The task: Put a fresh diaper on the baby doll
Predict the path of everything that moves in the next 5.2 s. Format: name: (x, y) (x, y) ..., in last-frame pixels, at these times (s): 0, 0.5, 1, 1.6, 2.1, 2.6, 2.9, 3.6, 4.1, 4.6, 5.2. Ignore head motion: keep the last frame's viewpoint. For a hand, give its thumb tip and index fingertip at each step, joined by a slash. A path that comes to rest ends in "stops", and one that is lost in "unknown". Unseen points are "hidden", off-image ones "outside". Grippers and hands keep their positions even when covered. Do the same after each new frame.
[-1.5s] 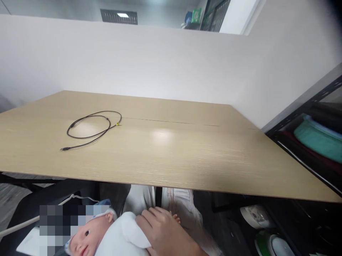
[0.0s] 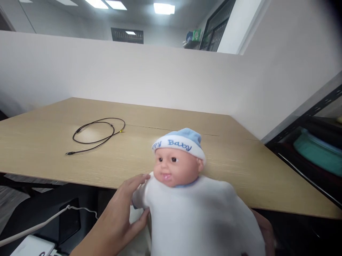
baby doll in white outfit: (198, 231) (181, 197) (171, 174) (169, 147) (170, 130) (170, 126) stops
left hand: (144, 206)/(147, 177) (153, 175)/(158, 162) (151, 160)/(151, 156) (156, 140)/(154, 138) (156, 127)/(156, 124) (155, 124)/(151, 117) (153, 125)/(151, 118) (145, 126)/(145, 121) stops

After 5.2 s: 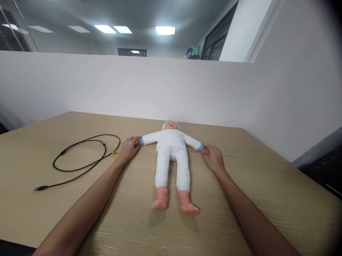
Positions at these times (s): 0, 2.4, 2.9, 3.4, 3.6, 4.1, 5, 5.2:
white disposable diaper: hidden outside outside outside outside outside outside (169, 245)
right hand: (203, 152)/(203, 146) outside outside outside/(154, 243) outside/(153, 238) outside/(154, 238) outside/(154, 220) (153, 241)/(154, 205)

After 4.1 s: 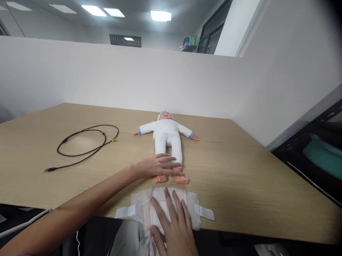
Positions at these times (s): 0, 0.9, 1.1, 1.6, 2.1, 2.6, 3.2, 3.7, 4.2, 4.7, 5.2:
baby doll in white outfit: (167, 133) (168, 132) (167, 128) (164, 124) (162, 123) (161, 123) (164, 123) (165, 124) (163, 124) (165, 126) (164, 131)
white disposable diaper: (162, 222) (162, 211) (164, 203) (164, 185) (164, 174) (164, 165) (163, 162) (164, 160) (165, 162) stops
left hand: (165, 172)/(182, 173) (184, 161)/(191, 159) (185, 151)/(188, 143) (184, 138)/(186, 131) (178, 129)/(182, 122) (178, 129)/(181, 123) (176, 130)/(180, 122) (177, 132)/(178, 124) (178, 134)/(181, 126) (180, 141)/(180, 134) (174, 164)/(178, 149)
right hand: (155, 223)/(153, 198) (151, 217)/(152, 188) (152, 200)/(152, 178) (152, 165)/(154, 153) unknown

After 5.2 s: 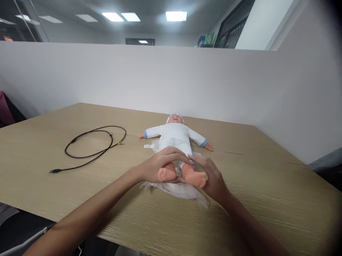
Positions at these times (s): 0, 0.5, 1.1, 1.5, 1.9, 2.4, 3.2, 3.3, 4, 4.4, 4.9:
baby doll in white outfit: (175, 140) (174, 138) (174, 138) (174, 138) (174, 151) stops
white disposable diaper: (175, 181) (175, 181) (175, 181) (175, 181) (174, 174) (174, 174) (173, 165) (174, 158) (173, 159) (173, 160) (171, 165)
left hand: (185, 184)/(192, 165) (150, 178)/(160, 172) (152, 182)/(163, 174) (151, 181)/(164, 174) (145, 175)/(163, 176) (160, 187)/(166, 178) (162, 151)/(165, 155) (164, 139)/(162, 147) (168, 135)/(168, 143) (171, 137)/(172, 132) (195, 168)/(190, 156)
right hand: (193, 171)/(191, 157) (203, 177)/(195, 175) (202, 176)/(194, 178) (201, 176)/(193, 177) (200, 178)/(191, 178) (190, 188)/(186, 183) (192, 161)/(196, 171) (189, 147)/(190, 154) (187, 143)/(183, 144) (188, 146)/(187, 147) (194, 168)/(200, 167)

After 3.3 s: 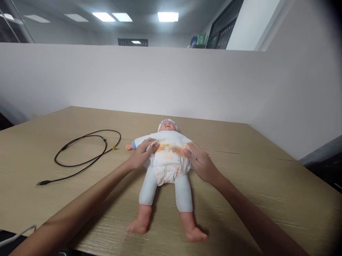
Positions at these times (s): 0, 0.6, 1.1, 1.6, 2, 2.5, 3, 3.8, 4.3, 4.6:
white disposable diaper: (169, 162) (169, 162) (169, 164) (167, 169) stops
left hand: (159, 144)/(157, 151) (162, 139)/(164, 146) (166, 140)/(167, 135) (191, 171)/(186, 158) (191, 173)/(187, 159) (191, 174)/(190, 150) (183, 161)/(188, 151) (183, 162)/(188, 152) (182, 162)/(187, 154) (182, 161)/(184, 155)
right hand: (184, 150)/(186, 157) (182, 145)/(178, 146) (184, 149)/(183, 150) (190, 170)/(196, 169) (194, 165)/(204, 174) (185, 152)/(188, 160) (188, 155)/(189, 161) (187, 154)/(190, 160) (185, 154)/(185, 160) (185, 154)/(185, 160)

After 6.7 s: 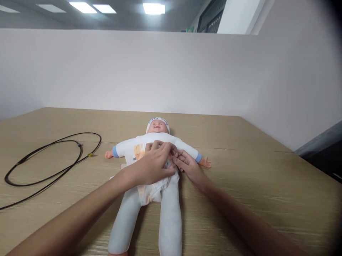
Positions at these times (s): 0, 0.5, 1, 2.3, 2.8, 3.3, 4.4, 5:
white disposable diaper: (152, 178) (155, 176) (154, 171) (146, 174) (148, 175) (149, 174) stops
left hand: (172, 165)/(175, 157) (170, 149)/(171, 142) (134, 151)/(135, 149) (121, 172)/(110, 175) (118, 154)/(112, 155) (119, 154)/(113, 154) (135, 147)/(134, 145) (137, 147)/(137, 150)
right hand: (172, 157)/(175, 158) (178, 151)/(177, 158) (180, 149)/(176, 157) (142, 165)/(139, 167) unknown

